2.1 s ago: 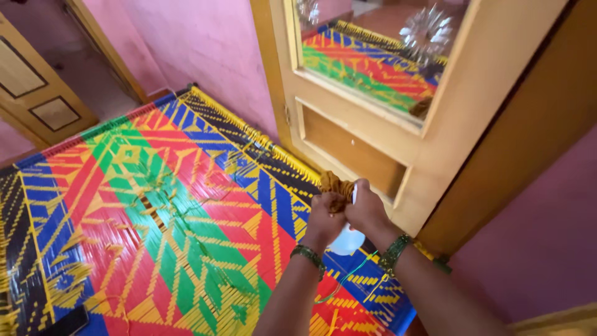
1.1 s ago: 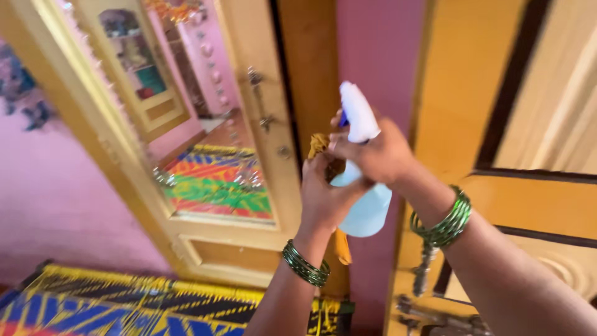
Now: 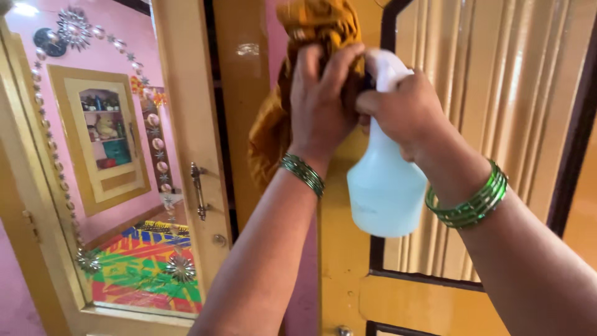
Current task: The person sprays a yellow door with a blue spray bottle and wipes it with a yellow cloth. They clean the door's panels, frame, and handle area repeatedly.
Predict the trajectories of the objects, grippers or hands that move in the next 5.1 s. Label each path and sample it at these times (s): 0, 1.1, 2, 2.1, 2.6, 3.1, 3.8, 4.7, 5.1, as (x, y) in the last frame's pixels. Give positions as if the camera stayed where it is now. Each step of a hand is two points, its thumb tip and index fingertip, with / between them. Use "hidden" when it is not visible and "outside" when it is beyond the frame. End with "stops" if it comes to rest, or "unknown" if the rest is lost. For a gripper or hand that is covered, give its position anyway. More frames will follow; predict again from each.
blue spray bottle: (385, 168) (385, 144) (415, 143) (419, 144) (437, 117) (420, 162) (410, 162) (490, 206) (532, 178)
mustard yellow cloth: (294, 70) (267, 128) (289, 114) (291, 115) (322, 145) (322, 168) (286, 170) (345, 159) (348, 161)
left hand: (360, 78)/(355, 42) (319, 109)/(286, 86) (366, 76)/(333, 56) (374, 78)/(340, 59) (456, 194)/(387, 105) (441, 181)/(372, 123) (361, 147)/(324, 120) (451, 150)/(411, 110) (465, 162)/(414, 115)
right hand: (360, 97)/(361, 79) (360, 74)/(376, 58) (386, 66)/(409, 38) (386, 68)/(415, 39) (419, 33)/(440, 19) (372, 121)/(386, 75) (372, 120)/(391, 103) (469, 152)/(494, 132) (518, 118)/(558, 99)

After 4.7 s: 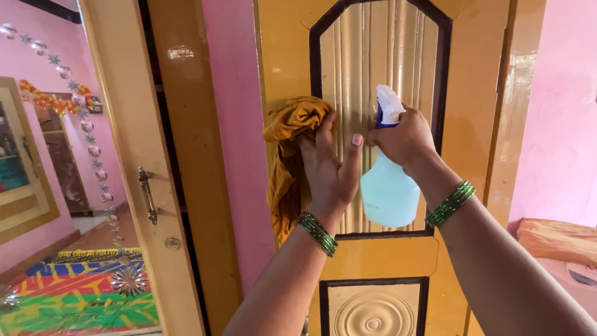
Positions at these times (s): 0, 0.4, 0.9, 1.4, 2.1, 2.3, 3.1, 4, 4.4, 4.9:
blue spray bottle: (389, 175) (410, 153) (388, 185) (369, 244) (397, 287) (378, 293) (333, 301) (309, 282) outside outside
mustard yellow cloth: (290, 154) (292, 155) (295, 161) (297, 172) (300, 196) (293, 215) (254, 265) (251, 233) (162, 300) outside
left hand: (358, 139)/(330, 115) (367, 146)/(332, 118) (359, 150)/(334, 126) (355, 169)/(329, 143) (351, 210)/(336, 179) (340, 230)/(328, 202) (288, 256)/(275, 243) (296, 248)/(277, 225) (216, 300)/(177, 278) outside
right hand: (371, 140)/(384, 125) (396, 114)/(416, 101) (363, 151)/(384, 140) (342, 211)/(353, 193) (374, 252)/(378, 218) (357, 261)/(358, 223) (321, 269)/(328, 247) (285, 252)/(284, 225) (195, 312)/(195, 282) outside

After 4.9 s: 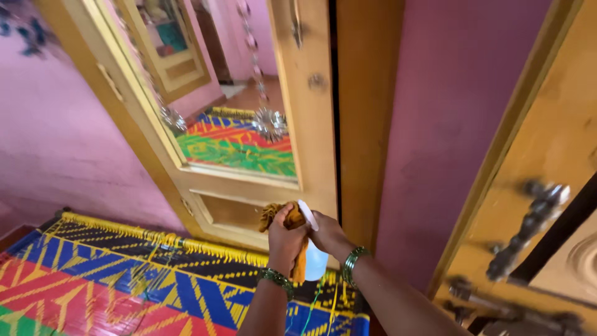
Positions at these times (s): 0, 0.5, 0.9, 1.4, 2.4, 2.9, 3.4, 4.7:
blue spray bottle: (313, 256) (314, 286) (308, 287) (323, 301) hidden hidden hidden hidden
mustard yellow cloth: (289, 227) (293, 288) (271, 273) (319, 180) outside hidden hidden hidden
left hand: (311, 224)/(294, 206) (304, 274)/(297, 266) (281, 265)/(274, 265) (285, 158)/(296, 156) outside unknown
right hand: (304, 224)/(306, 215) (307, 269)/(303, 265) (294, 264)/(296, 250) (324, 156)/(319, 151) unknown

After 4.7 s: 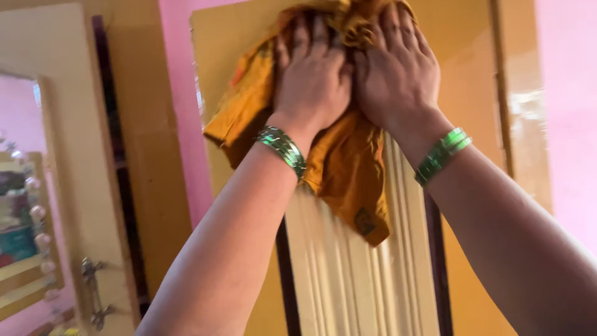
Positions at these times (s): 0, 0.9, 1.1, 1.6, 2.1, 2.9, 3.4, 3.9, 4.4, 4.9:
mustard yellow cloth: (331, 121) (330, 66) (295, 86) (281, 222) (274, 90) (390, 33) (468, 107) (461, 139) (466, 128) (456, 110)
left hand: (347, 72)/(338, 42) outside (265, 36)/(235, 8) (262, 201)/(228, 176) (254, 58)/(222, 34) (437, 17)/outside (503, 130)/(512, 87) (482, 78)/(485, 46) (440, 66)/(447, 51) (452, 71)/(438, 32)
right hand: (359, 53)/(376, 13) outside (264, 18)/outside (246, 180)/(238, 129) (241, 32)/outside outside (510, 119)/(524, 94) (482, 80)/(516, 69) (529, 36)/(522, 61) (456, 70)/(491, 21)

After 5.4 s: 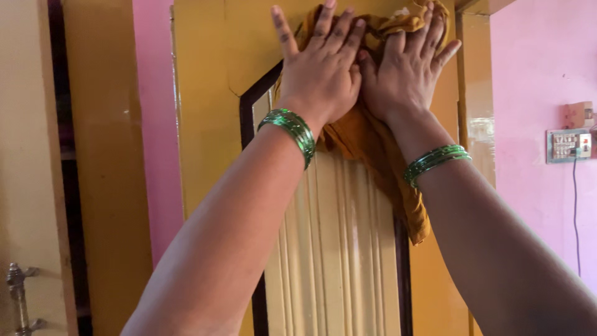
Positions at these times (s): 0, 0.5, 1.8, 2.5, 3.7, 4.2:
mustard yellow cloth: (362, 112) (218, 148) (171, 144) (243, 89) (309, 127) (355, 133)
left hand: (349, 65)/(353, 22) (181, 118)/(157, 79) (170, 146)/(123, 108) (277, 68)/(257, 42) (306, 79)/(276, 30) (386, 86)/(389, 42)
right hand: (360, 56)/(405, 18) (188, 99)/(215, 50) (122, 105)/(119, 62) (246, 105)/(255, 25) (309, 50)/(298, 25) (393, 87)/(401, 52)

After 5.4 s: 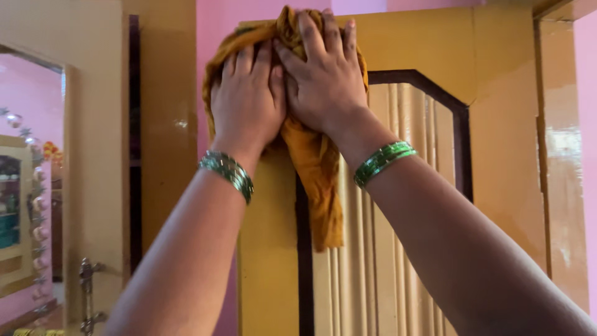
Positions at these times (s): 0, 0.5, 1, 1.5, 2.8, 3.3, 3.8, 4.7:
mustard yellow cloth: (294, 117) (286, 281) (272, 149) (279, 281) (296, 310) (288, 211) outside (319, 203)
left hand: (277, 71)/(265, 44) (267, 257)/(237, 222) (250, 114)/(230, 84) (263, 253)/(238, 219) (293, 290)/(287, 252) (285, 177)/(283, 148) (293, 335)/(288, 297) (312, 158)/(302, 126)
right hand: (284, 72)/(279, 42) (264, 246)/(243, 210) (247, 101)/(239, 77) (266, 244)/(247, 208) (307, 276)/(295, 249) (296, 168)/(292, 143) (308, 321)/(295, 295) (325, 153)/(320, 129)

